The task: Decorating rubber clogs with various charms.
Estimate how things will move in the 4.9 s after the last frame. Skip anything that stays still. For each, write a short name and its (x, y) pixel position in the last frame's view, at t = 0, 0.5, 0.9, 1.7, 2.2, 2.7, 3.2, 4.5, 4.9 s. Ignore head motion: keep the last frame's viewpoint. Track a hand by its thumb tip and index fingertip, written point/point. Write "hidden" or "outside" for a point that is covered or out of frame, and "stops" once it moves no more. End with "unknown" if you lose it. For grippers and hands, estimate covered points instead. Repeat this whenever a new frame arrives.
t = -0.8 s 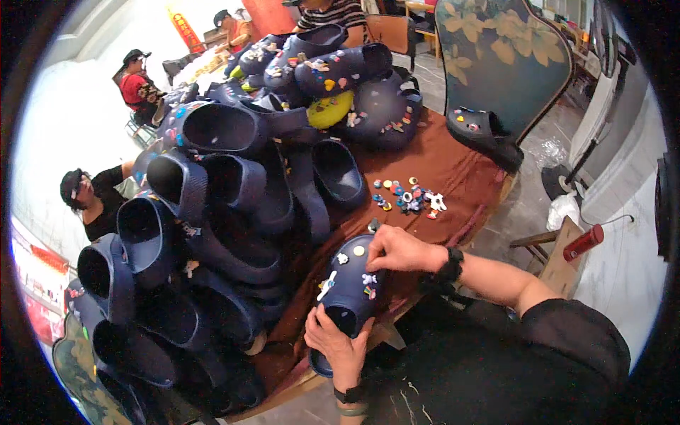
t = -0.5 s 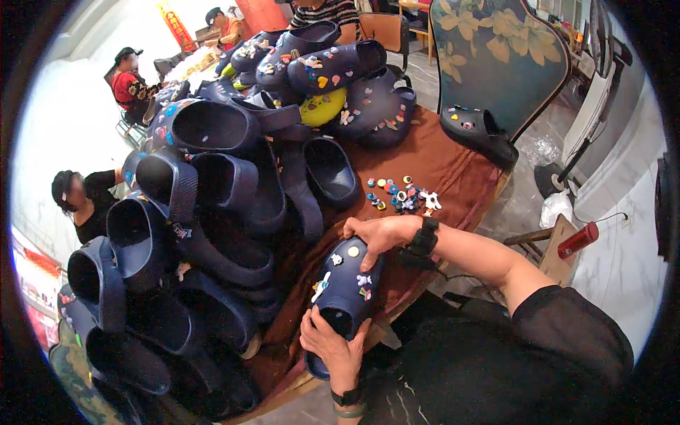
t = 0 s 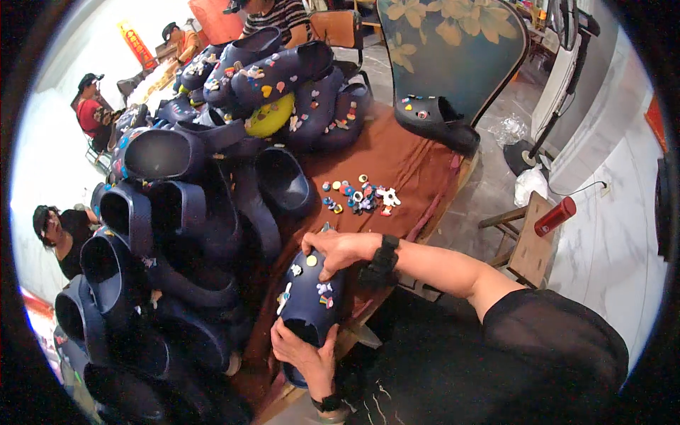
navy rubber clog with charms: (308, 310) (315, 303) (316, 298) (309, 301) stops
white cartoon figure charm: (390, 197) (390, 197) (390, 197) (375, 209) (331, 254) (323, 261) (324, 261) hidden hidden
left hand: (334, 327)/(277, 320) (336, 323)/(282, 315) (345, 321)/(291, 314) (336, 323)/(281, 315) stops
right hand: (325, 282)/(308, 254) (378, 225)/(379, 212) (394, 199)/(391, 186) (384, 209)/(377, 204) (332, 252)/(339, 255) (333, 261)/(331, 254) (333, 262)/(331, 254) (323, 262)/(322, 249) (365, 214)/(361, 209)

